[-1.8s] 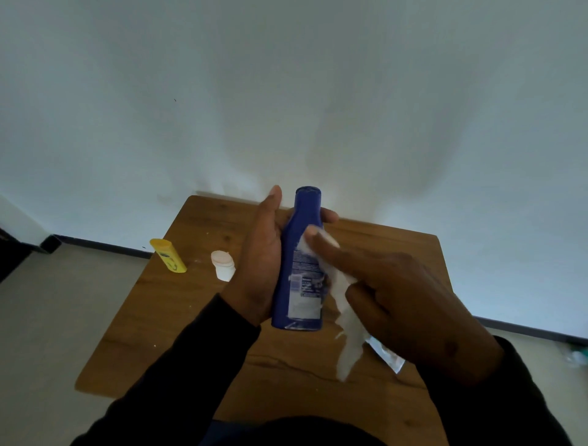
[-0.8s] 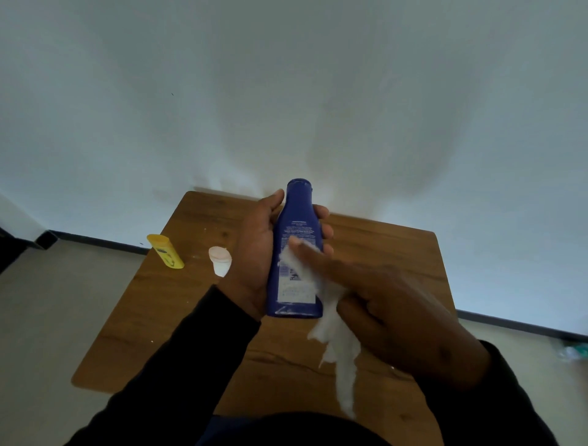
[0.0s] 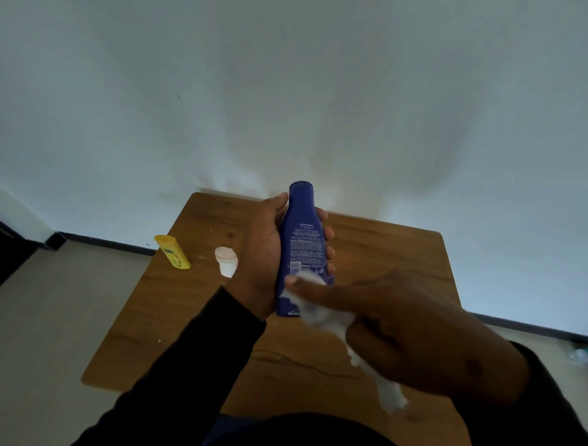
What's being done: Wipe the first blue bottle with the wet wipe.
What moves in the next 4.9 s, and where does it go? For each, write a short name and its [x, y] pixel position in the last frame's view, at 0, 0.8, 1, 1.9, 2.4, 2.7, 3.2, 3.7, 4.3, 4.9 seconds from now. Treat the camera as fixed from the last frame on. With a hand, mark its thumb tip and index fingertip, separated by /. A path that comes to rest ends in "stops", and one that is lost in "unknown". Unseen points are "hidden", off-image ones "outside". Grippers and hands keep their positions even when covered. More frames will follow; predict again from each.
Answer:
blue lotion bottle: [302, 250] [300, 246] [296, 242] [290, 240] [282, 241] [283, 241] [294, 260] [303, 261] [322, 286] [317, 325]
white wet wipe: [335, 322] [344, 314] [329, 333] [322, 320] [327, 319] [327, 328] [335, 320] [337, 346] [370, 279] [331, 291]
left hand: [293, 194]/[330, 221] [291, 194]/[323, 210] [289, 195]/[321, 211] [273, 197]/[304, 209] [261, 201]/[292, 210] [265, 203]/[296, 213] [283, 207]/[318, 223] [288, 213]/[322, 222] [333, 236]/[330, 242] [323, 256]/[354, 277]
right hand: [332, 306]/[291, 262] [342, 282]/[330, 222] [336, 317]/[304, 261] [325, 318]/[308, 260] [320, 297]/[311, 241] [318, 302]/[306, 249] [330, 314]/[325, 246] [329, 335]/[309, 277] [412, 253]/[386, 247] [336, 262]/[328, 251]

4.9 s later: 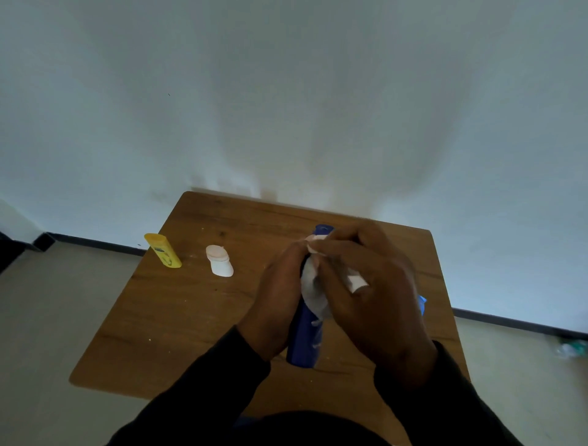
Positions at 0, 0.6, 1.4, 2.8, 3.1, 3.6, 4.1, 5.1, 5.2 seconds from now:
blue lotion bottle: [304, 317] [310, 290] [297, 280] [308, 273] [300, 263] [300, 270] [293, 266] [290, 258] [290, 257]
white wet wipe: [317, 283] [338, 262] [318, 276] [304, 287] [304, 293] [325, 266] [317, 284] [306, 318] [310, 290]
left hand: [310, 250]/[340, 270] [305, 227]/[329, 250] [287, 209]/[315, 232] [295, 209]/[326, 226] [289, 209]/[324, 224] [285, 206]/[317, 225] [280, 197]/[319, 219] [274, 195]/[306, 217] [277, 195]/[309, 218]
right hand: [322, 255]/[314, 244] [342, 239]/[335, 231] [325, 263]/[321, 254] [306, 256]/[300, 249] [299, 267]/[294, 262] [327, 231]/[332, 225] [324, 270]/[312, 253] [299, 295]/[291, 291] [303, 267]/[296, 262]

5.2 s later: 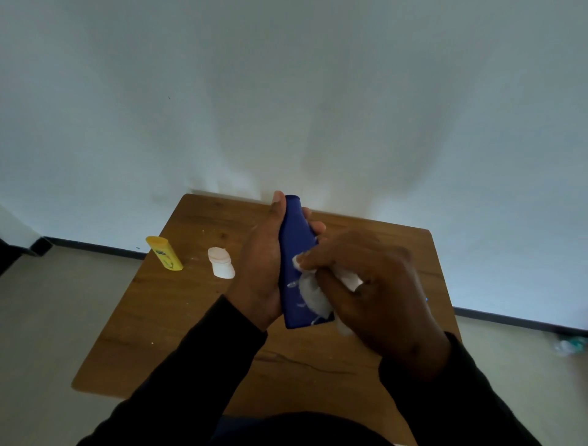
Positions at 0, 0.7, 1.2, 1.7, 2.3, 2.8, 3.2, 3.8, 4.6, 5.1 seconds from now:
blue lotion bottle: [296, 257] [287, 258] [286, 252] [280, 254] [286, 253] [288, 255] [295, 248] [313, 292] [310, 280] [323, 281]
white wet wipe: [318, 290] [319, 288] [317, 305] [323, 296] [325, 285] [345, 278] [314, 315] [383, 268] [339, 291] [343, 267]
left hand: [283, 196]/[315, 219] [269, 190]/[300, 216] [265, 194]/[294, 214] [245, 206]/[279, 219] [250, 220]/[288, 225] [255, 221]/[288, 226] [272, 212]/[302, 228] [345, 248]/[338, 249] [357, 288]/[356, 297] [352, 284]/[358, 271]
right hand: [311, 267]/[303, 262] [315, 265]/[308, 257] [308, 278]/[301, 272] [324, 270]/[319, 264] [329, 260]/[330, 249] [348, 250]/[355, 243] [304, 285]/[296, 278] [381, 222]/[383, 215] [332, 265]/[336, 261] [336, 242]/[334, 237]

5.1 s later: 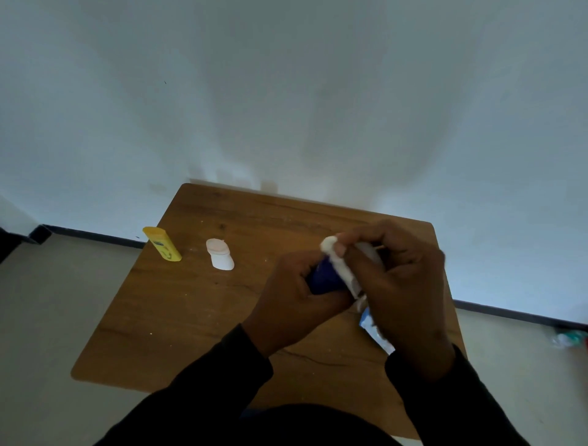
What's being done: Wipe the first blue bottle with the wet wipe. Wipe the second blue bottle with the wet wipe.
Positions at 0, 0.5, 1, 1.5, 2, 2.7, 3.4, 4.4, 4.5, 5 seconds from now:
blue lotion bottle: [323, 278] [288, 283] [265, 255] [271, 257] [271, 260] [273, 267] stops
blue lotion bottle with zigzag marks: [317, 271] [317, 271] [317, 271] [317, 271] [317, 271] [317, 271] [316, 269] [237, 262] [225, 262] [200, 264]
white wet wipe: [345, 265] [351, 271] [296, 323] [283, 311] [280, 308] [292, 303] [339, 321] [260, 238] [230, 229] [172, 212]
left hand: [353, 282]/[360, 269] [310, 257]/[304, 262] [278, 247]/[267, 229] [280, 255]/[270, 237] [275, 257]/[268, 239] [281, 261]/[262, 238] [320, 270]/[310, 254] [225, 213]/[247, 226] [199, 204]/[238, 227] [175, 212]/[203, 228]
right hand: [338, 238]/[336, 233] [349, 251]/[352, 241] [285, 297]/[294, 256] [276, 287]/[276, 263] [273, 284]/[268, 266] [285, 278]/[283, 263] [335, 297]/[330, 274] [260, 212]/[253, 207] [234, 209]/[231, 205] [178, 220]/[170, 213]

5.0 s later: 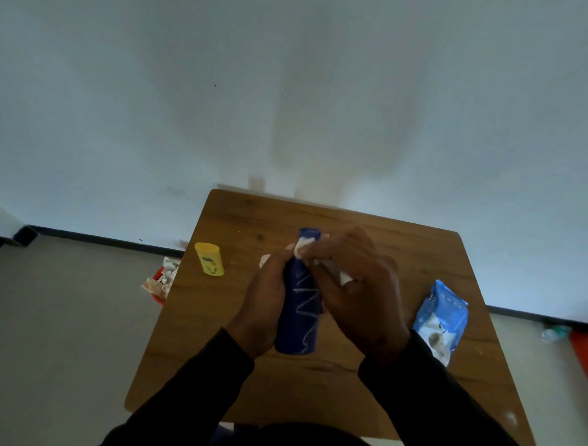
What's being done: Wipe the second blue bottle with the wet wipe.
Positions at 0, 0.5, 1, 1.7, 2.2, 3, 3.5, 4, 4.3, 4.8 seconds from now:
blue lotion bottle with zigzag marks: [300, 294] [268, 301] [261, 308] [270, 288] [267, 282] [272, 286] [273, 285] [270, 288] [269, 284] [263, 280]
white wet wipe: [308, 250] [290, 272] [286, 270] [329, 238] [307, 267] [299, 300] [315, 280] [291, 312] [289, 312] [287, 293]
left hand: [293, 245]/[325, 263] [251, 230]/[300, 284] [249, 235]/[299, 285] [251, 209]/[315, 260] [246, 201]/[316, 248] [249, 211]/[319, 239] [251, 213]/[312, 234] [246, 214]/[309, 242] [237, 211]/[302, 230] [241, 214]/[297, 243]
right hand: [311, 258]/[310, 253] [281, 267]/[273, 267] [274, 257]/[262, 258] [311, 233]/[309, 227] [296, 257]/[292, 253] [287, 291]/[284, 285] [298, 267]/[297, 263] [274, 271]/[267, 268] [270, 274]/[266, 271] [271, 280]/[268, 280]

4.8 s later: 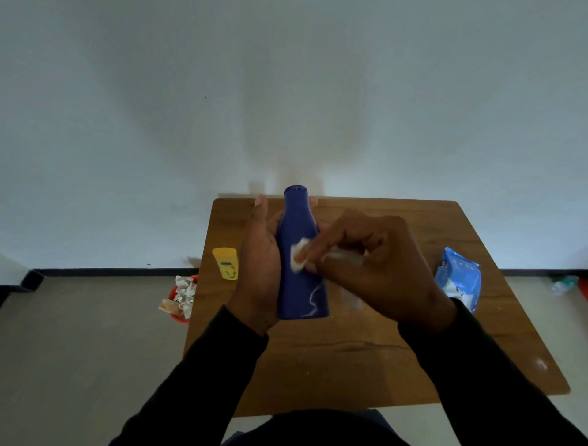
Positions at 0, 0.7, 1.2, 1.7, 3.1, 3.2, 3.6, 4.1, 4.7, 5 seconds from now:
blue lotion bottle with zigzag marks: [300, 256] [295, 251] [291, 249] [291, 248] [290, 234] [290, 234] [294, 242] [308, 249] [298, 263] [325, 277]
white wet wipe: [326, 259] [335, 281] [345, 282] [337, 273] [340, 290] [351, 274] [332, 276] [341, 242] [322, 266] [355, 224]
left hand: [268, 200]/[322, 219] [279, 198]/[320, 202] [276, 204]/[315, 201] [271, 204]/[308, 199] [275, 199]/[301, 202] [274, 195]/[300, 198] [276, 191]/[304, 201] [291, 201]/[320, 215] [298, 217]/[328, 242] [324, 225]/[349, 237]
right hand: [309, 251]/[307, 250] [316, 263]/[310, 260] [322, 260]/[317, 251] [315, 248]/[308, 241] [317, 260]/[315, 252] [332, 247]/[332, 239] [333, 265]/[329, 260] [332, 217]/[331, 214] [313, 260]/[312, 252] [346, 214]/[341, 212]

